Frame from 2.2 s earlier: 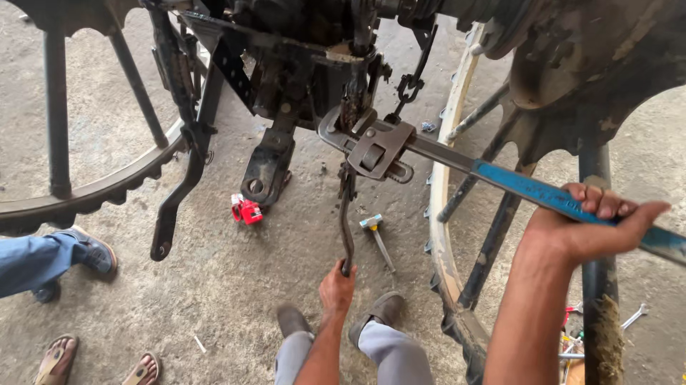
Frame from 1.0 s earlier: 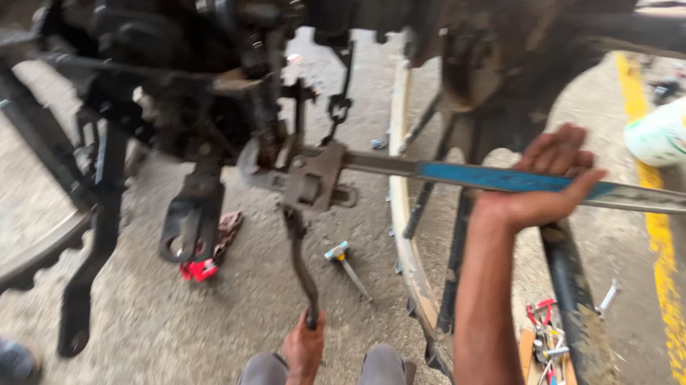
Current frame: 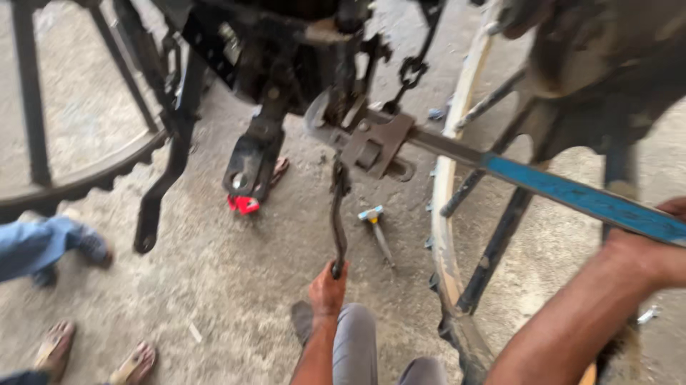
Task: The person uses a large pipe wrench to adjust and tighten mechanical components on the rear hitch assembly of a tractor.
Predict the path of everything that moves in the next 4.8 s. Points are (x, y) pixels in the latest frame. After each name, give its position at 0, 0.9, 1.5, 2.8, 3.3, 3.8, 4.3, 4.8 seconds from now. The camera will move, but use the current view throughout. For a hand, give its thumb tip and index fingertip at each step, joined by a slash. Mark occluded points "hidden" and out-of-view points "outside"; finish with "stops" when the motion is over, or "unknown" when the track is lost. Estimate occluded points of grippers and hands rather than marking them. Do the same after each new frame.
large pipe wrench with blue handle: (506, 179) (504, 183) (510, 194) (505, 177) (460, 220) (316, 354) (181, 383) (125, 374)
bent dark metal hitch link arm: (337, 212) (334, 216) (329, 217) (334, 201) (319, 212) stops
left hand: (343, 265)/(335, 263) (342, 272)/(332, 267) (342, 278)/(332, 273) (350, 257)/(324, 244) (421, 168)/(438, 188) (330, 283)/(314, 300) (235, 355)/(215, 363) (182, 360)/(168, 359)

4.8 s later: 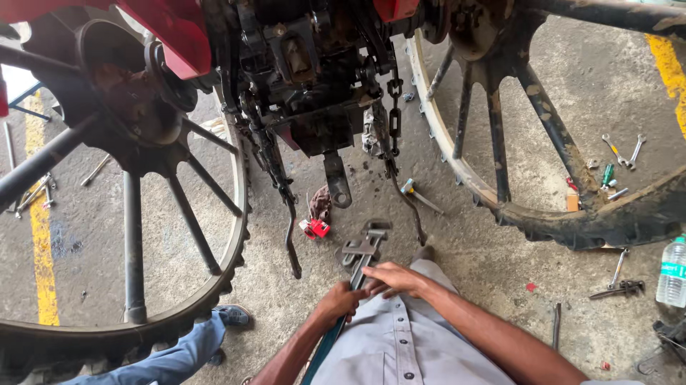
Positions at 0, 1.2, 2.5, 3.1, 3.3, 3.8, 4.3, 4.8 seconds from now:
large pipe wrench with blue handle: (339, 319) (344, 247) (320, 240) (375, 210) (376, 210) (383, 205) (391, 205) (398, 181)
left hand: (367, 293)/(357, 299) (363, 227)/(357, 226) (333, 227)/(326, 227) (309, 222)/(314, 226) (305, 212)/(311, 215) (325, 178)/(332, 183) (348, 138)/(362, 144) (344, 129)/(350, 141)
right hand: (368, 268)/(370, 279) (350, 204)/(345, 216) (334, 196)/(335, 198) (358, 176)/(364, 184) (361, 177)/(363, 183) (368, 170)/(367, 176) (373, 168)/(370, 176) (377, 165)/(381, 171)

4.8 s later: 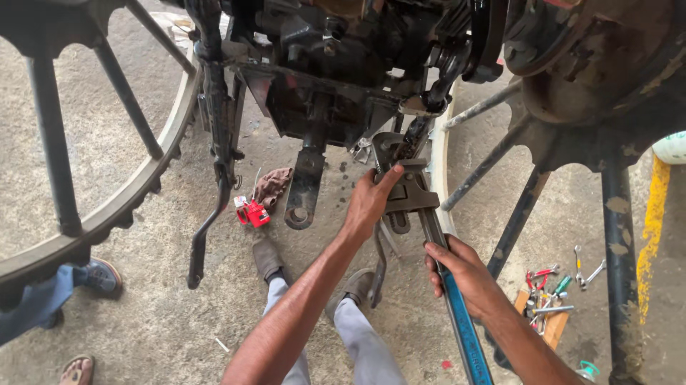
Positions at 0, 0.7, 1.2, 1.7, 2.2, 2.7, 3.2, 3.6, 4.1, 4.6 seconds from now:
large pipe wrench with blue handle: (449, 284) (505, 291) (495, 294) (497, 293) (465, 299) (529, 244) (536, 251) (563, 220) (608, 174) (589, 153)
bent dark metal hitch link arm: (378, 241) (378, 241) (378, 241) (378, 241) (378, 241) (378, 241) (378, 241) (423, 239) (459, 229) (456, 246)
left hand: (400, 167)/(393, 177) (423, 192)/(413, 185) (423, 189)/(410, 198) (424, 190)/(401, 186) (421, 182)/(410, 181) (442, 176)/(432, 180) (421, 158)/(420, 166) (427, 150)/(428, 160) (446, 144)/(453, 148) (442, 157)/(450, 164)
right hand: (428, 246)/(427, 251) (459, 247)/(466, 250) (455, 251)/(463, 254) (457, 252)/(466, 255) (440, 258)/(446, 260) (498, 242)/(508, 225) (624, 356)/(657, 341) outside outside outside

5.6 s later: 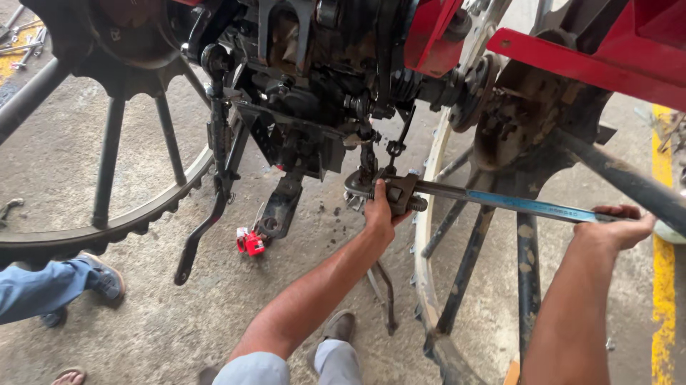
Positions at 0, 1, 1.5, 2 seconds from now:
large pipe wrench with blue handle: (488, 199) (464, 228) stops
left hand: (380, 181)/(391, 192) (370, 190)/(379, 202) (376, 199)/(381, 204) (377, 196)/(380, 204)
right hand: (668, 217)/(638, 210) (604, 290)/(592, 275) (601, 264)/(604, 267) (598, 270)/(596, 271)

